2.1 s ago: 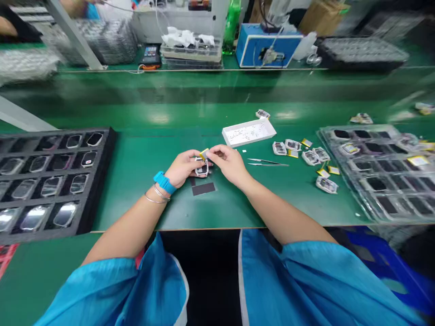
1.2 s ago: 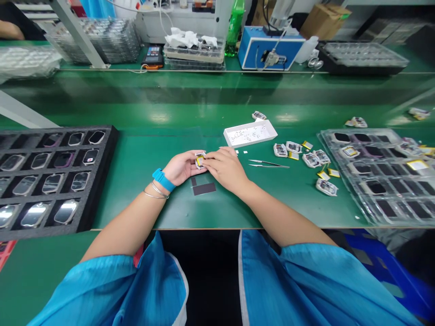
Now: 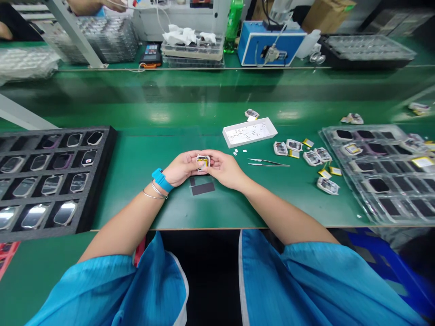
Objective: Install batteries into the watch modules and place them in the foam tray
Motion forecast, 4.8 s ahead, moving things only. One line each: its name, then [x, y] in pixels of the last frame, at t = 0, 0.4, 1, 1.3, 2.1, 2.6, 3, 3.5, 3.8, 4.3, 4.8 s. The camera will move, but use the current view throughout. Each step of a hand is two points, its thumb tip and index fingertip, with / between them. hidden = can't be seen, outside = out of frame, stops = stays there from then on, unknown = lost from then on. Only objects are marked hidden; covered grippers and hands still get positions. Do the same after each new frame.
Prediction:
white watch module with battery: [203, 163] [198, 154] [196, 157] [169, 140] outside outside outside outside outside hidden hidden
white watch module with battery: [251, 114] [251, 114] [251, 114] [251, 114] [241, 115] [236, 115] [228, 104] [216, 147] [205, 154] [199, 157] [198, 158]
left hand: [208, 164]/[210, 157] [200, 152]/[202, 143] [204, 166]/[201, 149] [187, 145]/[176, 128] outside outside [49, 157]/[30, 141] [211, 155]/[213, 140] [200, 156]/[205, 146] [206, 167]/[204, 146] [208, 169]/[203, 148]
right hand: [201, 168]/[196, 155] [206, 156]/[207, 141] [212, 153]/[211, 145] [211, 154]/[212, 147] unknown

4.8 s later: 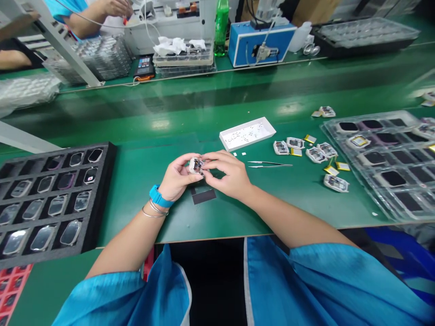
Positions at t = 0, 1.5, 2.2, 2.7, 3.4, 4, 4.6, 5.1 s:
white watch module with battery: [196, 166] [196, 163] [200, 166] [199, 166] [191, 163] [202, 172] [203, 174] [187, 163]
left hand: [205, 179]/[198, 157] [198, 171]/[195, 151] [201, 175]/[196, 157] [203, 174]/[197, 158] [191, 167]/[189, 151] [201, 176]/[203, 162] [203, 174]/[206, 166] [188, 159]/[187, 159]
right hand: [205, 170]/[200, 171] [247, 132]/[240, 131] [206, 165]/[206, 166] [207, 167]/[204, 172] [200, 180]/[203, 170] [207, 164]/[207, 155] [203, 163]/[202, 158] [200, 167]/[199, 164]

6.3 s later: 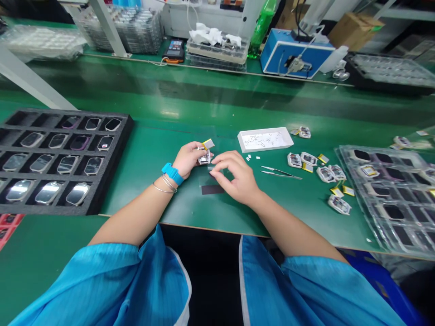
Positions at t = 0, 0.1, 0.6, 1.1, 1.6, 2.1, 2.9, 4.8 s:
white watch module with battery: [205, 157] [207, 160] [211, 166] [211, 166] [211, 163] [213, 164] [214, 160] [196, 138]
left hand: [209, 152]/[205, 149] [213, 155]/[208, 152] [219, 159]/[213, 156] [217, 160]/[213, 157] [218, 160]/[213, 156] [223, 168]/[218, 158] [214, 159]/[220, 153] [203, 144]/[201, 124]
right hand: [212, 172]/[214, 175] [217, 166]/[220, 169] [214, 163]/[224, 159] [214, 164]/[219, 163] [216, 158]/[222, 151] [220, 155]/[220, 156] [218, 158]/[214, 162] unknown

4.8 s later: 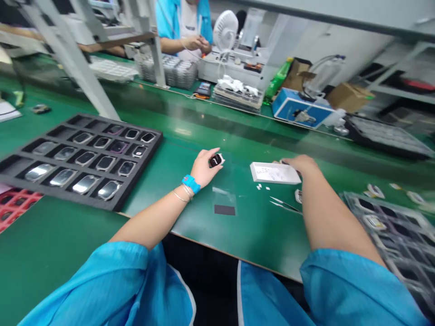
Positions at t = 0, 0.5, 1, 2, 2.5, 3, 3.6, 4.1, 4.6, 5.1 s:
white watch module with battery: [216, 160] [78, 140] [3, 168] hidden hidden hidden hidden hidden hidden hidden
white watch module with battery: hidden hidden [287, 146] [260, 176] [260, 176] [260, 175] [264, 178] [259, 176] [268, 179] [254, 179]
left hand: [221, 167]/[222, 150] [93, 145]/[73, 130] [35, 158]/[6, 164] [240, 188]/[236, 170] [240, 191]/[235, 170] [243, 189]/[235, 170] [243, 187]/[236, 169] [242, 188]/[234, 169] [242, 184]/[238, 169] [243, 189]/[236, 171]

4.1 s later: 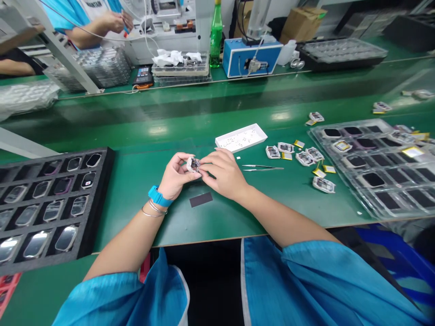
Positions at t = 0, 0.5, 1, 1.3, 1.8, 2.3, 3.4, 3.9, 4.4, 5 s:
white watch module with battery: [193, 165] [194, 167] [196, 167] [195, 165] [184, 162] [183, 161] [199, 177] stops
left hand: [202, 175]/[191, 158] [197, 173]/[193, 157] [203, 176]/[194, 159] [200, 171]/[192, 157] [184, 167]/[186, 153] [184, 164]/[183, 151] [203, 172]/[205, 169] [199, 173]/[200, 170] [198, 174]/[201, 171] [202, 173]/[199, 170]
right hand: [200, 170]/[196, 174] [236, 141]/[229, 141] [204, 165]/[203, 170] [204, 164]/[204, 168] [193, 185]/[188, 174] [196, 175]/[199, 170] [203, 163]/[198, 154] [209, 188]/[205, 188] [208, 184]/[207, 187] [197, 174]/[204, 172]

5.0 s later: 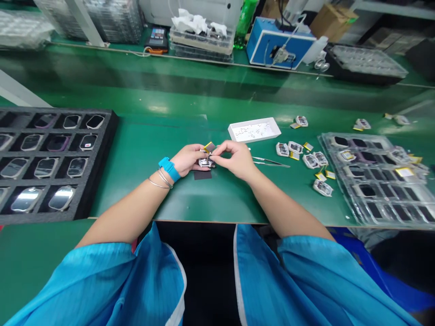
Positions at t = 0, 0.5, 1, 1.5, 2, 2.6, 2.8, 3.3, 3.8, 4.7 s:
white watch module with battery: [206, 160] [205, 159] [206, 160] [206, 159] [205, 160] [205, 160] [206, 162] [209, 160] [206, 155] [211, 151]
left hand: [212, 155]/[209, 152] [211, 155]/[209, 154] [210, 155]/[210, 154] [210, 157]/[210, 153] [211, 156]/[210, 154] [210, 156]/[210, 152] [212, 157]/[212, 154] [216, 160]/[217, 152] [207, 151]/[214, 146] [223, 158]/[221, 148]
right hand: [210, 155]/[216, 154] [208, 161]/[214, 154] [211, 160]/[212, 159] [216, 151]/[220, 153] [210, 161]/[215, 155] [212, 159]/[213, 153] [212, 154]/[215, 144] [216, 148]/[215, 148] [209, 156]/[204, 160] [208, 160]/[205, 143]

